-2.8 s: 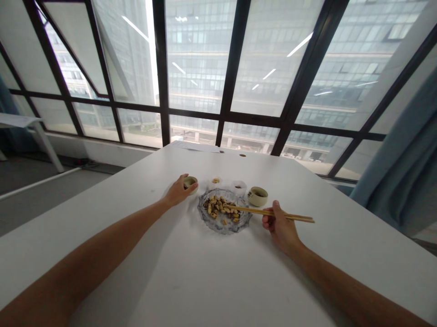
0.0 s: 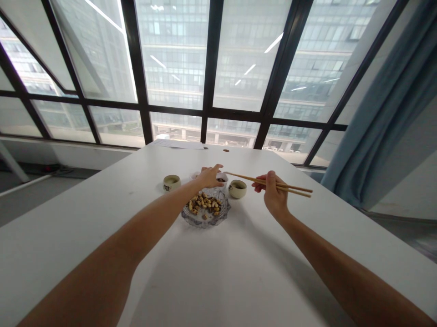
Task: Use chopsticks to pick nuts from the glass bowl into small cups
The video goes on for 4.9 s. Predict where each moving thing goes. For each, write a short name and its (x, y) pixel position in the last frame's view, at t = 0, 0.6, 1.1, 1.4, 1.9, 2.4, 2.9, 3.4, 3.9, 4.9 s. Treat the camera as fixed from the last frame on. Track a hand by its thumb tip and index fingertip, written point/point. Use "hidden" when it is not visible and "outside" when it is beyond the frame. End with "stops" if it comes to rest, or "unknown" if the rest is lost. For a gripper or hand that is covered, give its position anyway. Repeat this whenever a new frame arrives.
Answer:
pair of wooden chopsticks: (269, 183) (244, 197) (247, 196) (243, 202) (246, 194) (243, 203) stops
left hand: (223, 185)/(223, 168) (187, 175)/(185, 170) (178, 180)/(171, 174) (179, 180)/(172, 174) (182, 186)/(170, 174) (181, 187)/(172, 175) (181, 188)/(173, 176) (180, 192)/(176, 174) stops
right hand: (270, 170)/(257, 180) (226, 193)/(231, 206) (231, 190)/(238, 203) (227, 198)/(233, 208) (244, 181)/(238, 193) (246, 190)/(239, 201) (246, 191)/(238, 202) (248, 191)/(239, 202) stops

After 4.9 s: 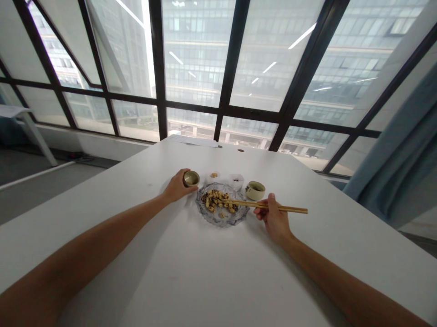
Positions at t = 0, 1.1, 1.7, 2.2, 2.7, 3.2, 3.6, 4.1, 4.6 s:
pair of wooden chopsticks: (264, 205) (305, 187) (289, 186) (262, 203) (264, 201) (266, 202) (267, 207) (265, 205) (261, 205)
left hand: (197, 187)/(191, 171) (235, 185)/(238, 167) (238, 185)/(242, 167) (211, 173)/(209, 168) (196, 179)/(187, 170) (196, 179)/(188, 169) (197, 184)/(187, 171) (197, 187)/(188, 171) (193, 188)/(191, 170)
right hand: (271, 193)/(260, 203) (316, 174)/(296, 183) (289, 177)/(275, 183) (250, 193)/(249, 207) (253, 192)/(249, 200) (256, 191)/(251, 199) (269, 193)/(260, 203) stops

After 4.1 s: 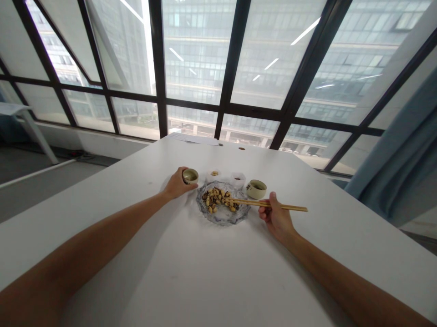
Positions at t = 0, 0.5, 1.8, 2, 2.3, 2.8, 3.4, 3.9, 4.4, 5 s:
pair of wooden chopsticks: (266, 204) (263, 204) (271, 200) (282, 193) (292, 192) (282, 193) (272, 201) (268, 202) (260, 207) (270, 200)
left hand: (197, 185)/(188, 170) (193, 187)/(192, 168) (196, 180)/(184, 168) (214, 172)/(206, 159) (240, 183)/(239, 167) (240, 186)/(245, 168) (221, 174)/(219, 167) (194, 175)/(187, 166) stops
right hand: (271, 190)/(262, 202) (269, 191)/(260, 203) (278, 186)/(267, 198) (293, 180)/(278, 190) (302, 181)/(284, 189) (284, 183)/(271, 187) (256, 192)/(258, 209) (253, 195)/(250, 203) (245, 202)/(244, 207) (263, 188)/(255, 200)

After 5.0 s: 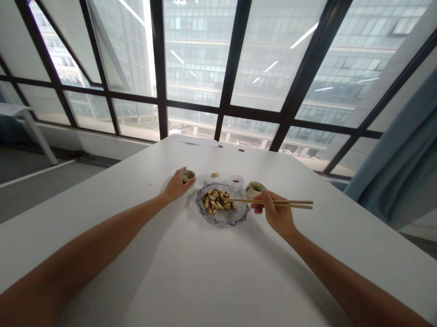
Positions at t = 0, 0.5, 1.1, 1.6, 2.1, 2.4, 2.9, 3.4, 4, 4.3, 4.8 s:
left hand: (193, 178)/(186, 167) (194, 178)/(184, 168) (194, 178)/(185, 168) (194, 178)/(185, 168) (194, 178)/(185, 168) (194, 178)/(185, 168) (194, 178)/(185, 168) (194, 178)/(185, 168) (195, 178)/(186, 168) (194, 178)/(185, 168) (198, 186)/(192, 171)
right hand: (262, 190)/(254, 202) (266, 190)/(257, 201) (263, 188)/(257, 200) (256, 193)/(254, 206) (254, 193)/(251, 205) (248, 199)/(252, 215) (251, 201)/(251, 211) (249, 196)/(248, 208) (251, 198)/(248, 209) (253, 196)/(250, 206) (268, 185)/(260, 197)

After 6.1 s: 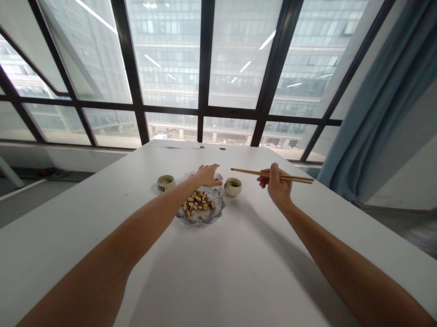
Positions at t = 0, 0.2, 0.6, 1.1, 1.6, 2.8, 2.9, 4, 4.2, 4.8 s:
pair of wooden chopsticks: (272, 175) (275, 176) (277, 177) (267, 176) (244, 193) (239, 199) (239, 200) (268, 181) (245, 192) (241, 195)
left hand: (222, 184)/(222, 166) (235, 193)/(234, 174) (234, 196)/(239, 173) (213, 178)/(213, 166) (173, 181)/(167, 173) (176, 193)/(171, 176) stops
right hand: (273, 161)/(262, 173) (276, 161)/(265, 174) (276, 161)/(266, 176) (261, 162)/(254, 178) (231, 183)/(229, 195) (239, 188)/(235, 198) (239, 188)/(234, 198) (258, 170)/(253, 182) (235, 181)/(235, 192) (238, 184)/(234, 195)

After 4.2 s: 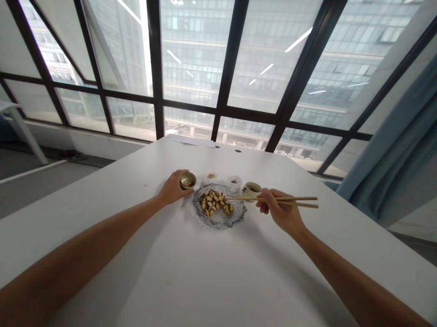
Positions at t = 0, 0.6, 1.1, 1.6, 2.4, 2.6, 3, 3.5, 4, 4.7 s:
pair of wooden chopsticks: (272, 200) (265, 202) (264, 203) (262, 204) (269, 193) (259, 176) (251, 175) (256, 189) (256, 201) (260, 210)
left hand: (192, 189)/(189, 172) (192, 189)/(190, 172) (193, 189)/(185, 171) (194, 187)/(186, 171) (216, 181)/(211, 165) (214, 181)/(214, 163) (213, 181)/(213, 165) (198, 180)/(194, 169) (192, 183)/(183, 171) (193, 191)/(187, 173)
right hand: (263, 187)/(258, 198) (263, 190)/(255, 200) (267, 190)/(262, 202) (266, 190)/(258, 203) (273, 180)/(260, 194) (260, 165)/(250, 180) (250, 163)/(243, 176) (248, 178)/(244, 191) (240, 190)/(245, 201) (267, 197)/(255, 207)

